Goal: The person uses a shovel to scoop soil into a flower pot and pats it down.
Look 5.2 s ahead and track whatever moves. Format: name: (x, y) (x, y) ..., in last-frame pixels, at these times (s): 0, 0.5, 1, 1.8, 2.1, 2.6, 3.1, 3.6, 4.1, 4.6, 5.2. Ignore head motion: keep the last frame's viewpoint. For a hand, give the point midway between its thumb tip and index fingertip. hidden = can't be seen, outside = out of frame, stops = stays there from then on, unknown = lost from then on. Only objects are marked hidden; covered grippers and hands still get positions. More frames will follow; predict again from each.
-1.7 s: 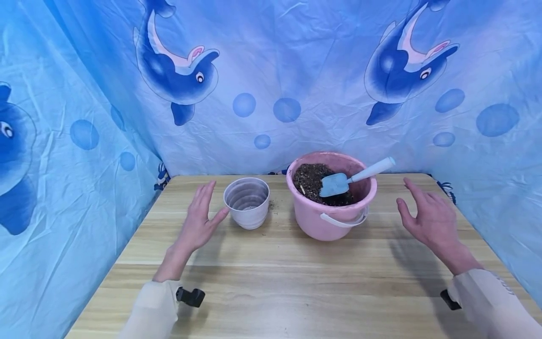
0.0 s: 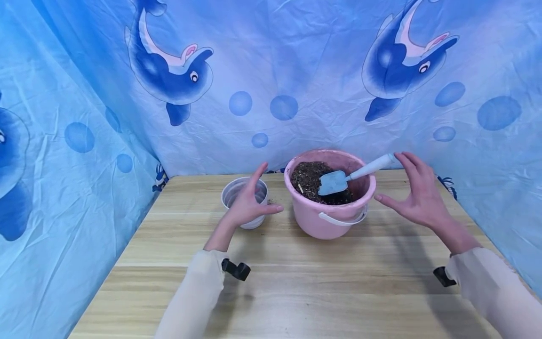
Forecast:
small light blue shovel: (348, 178) (348, 178) (348, 178) (348, 178) (348, 179) (348, 179) (347, 182) (349, 180) (359, 171) (351, 163) (344, 169)
left hand: (270, 184) (284, 175) (292, 172) (299, 172) stops
right hand: (383, 175) (366, 164) (355, 163) (355, 165) (353, 164) (355, 173) (352, 182) (353, 180) (362, 173) (355, 165) (351, 170)

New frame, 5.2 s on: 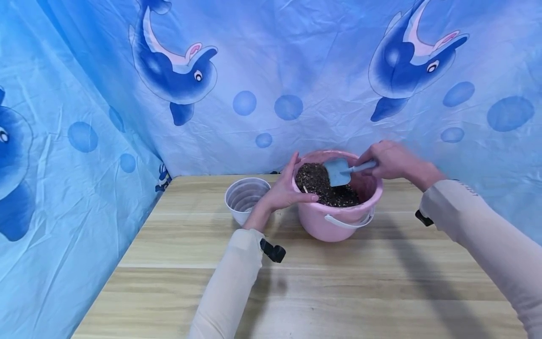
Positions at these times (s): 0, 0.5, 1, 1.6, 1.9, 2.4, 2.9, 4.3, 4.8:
small light blue shovel: (351, 169) (346, 179) (346, 188) (345, 189) (342, 186) (339, 186) (338, 183) (343, 175) (344, 172)
right hand: (358, 171) (358, 180) (353, 191) (349, 189) (346, 185) (342, 186) (344, 183) (352, 176) (352, 175)

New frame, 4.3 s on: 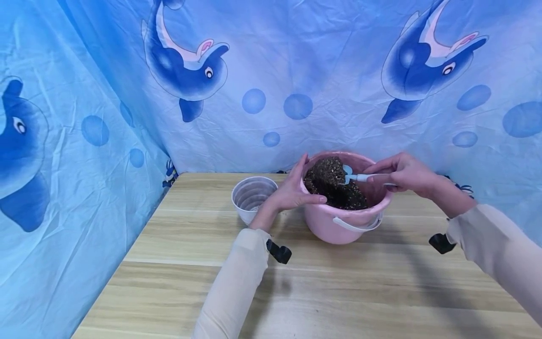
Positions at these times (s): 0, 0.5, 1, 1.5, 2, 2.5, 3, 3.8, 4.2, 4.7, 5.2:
small light blue shovel: (354, 177) (355, 174) (355, 173) (349, 173) (336, 173) (320, 172) (305, 172) (287, 174) (282, 175) (277, 178) (277, 181)
left hand: (312, 174) (313, 173) (312, 173) (306, 174) (297, 175) (283, 173) unknown
right hand: (363, 178) (363, 177) (365, 176) (358, 176) (345, 176) (328, 175) (309, 174) (292, 175) (286, 175) (281, 178) (279, 181)

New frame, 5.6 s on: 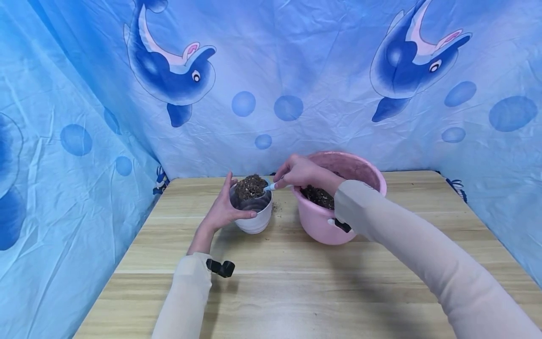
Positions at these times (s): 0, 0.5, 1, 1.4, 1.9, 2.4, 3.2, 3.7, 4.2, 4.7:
small light blue shovel: (268, 187) (268, 190) (264, 194) (262, 191) (266, 183) (268, 179) (279, 172) (308, 164) (340, 162) (355, 166)
left hand: (237, 191) (238, 192) (238, 192) (238, 192) (238, 192) (238, 192) (240, 190) (252, 181) (265, 178) (274, 178)
right hand: (269, 187) (269, 188) (262, 191) (262, 190) (265, 181) (267, 177) (283, 170) (314, 161) (349, 158) (364, 164)

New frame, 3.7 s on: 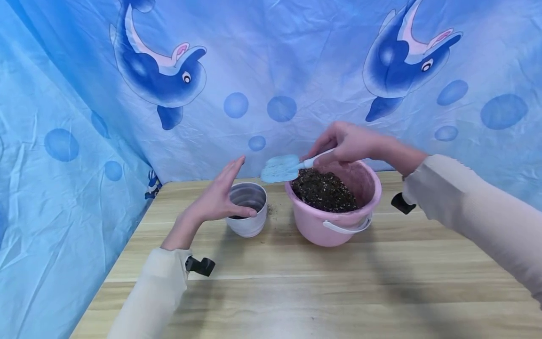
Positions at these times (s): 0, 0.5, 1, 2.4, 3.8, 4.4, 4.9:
small light blue shovel: (301, 166) (333, 163) (348, 167) (351, 168) (340, 181) (336, 189) (338, 193)
left hand: (245, 184) (257, 181) (267, 181) (291, 180) unknown
right hand: (307, 163) (342, 159) (358, 165) (360, 169) (355, 180) (342, 187) (344, 190)

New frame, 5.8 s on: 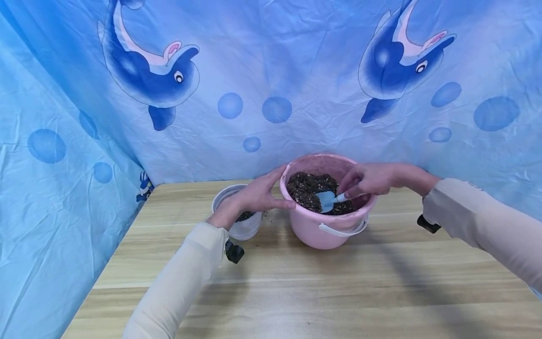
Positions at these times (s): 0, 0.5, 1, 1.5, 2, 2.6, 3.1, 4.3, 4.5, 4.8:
small light blue shovel: (335, 199) (332, 199) (330, 200) (331, 201) (331, 201) (329, 198) (330, 195) (337, 185) (339, 183) (340, 182)
right hand: (340, 199) (337, 199) (335, 201) (337, 200) (337, 201) (334, 198) (332, 197) (339, 189) (342, 188) (345, 187)

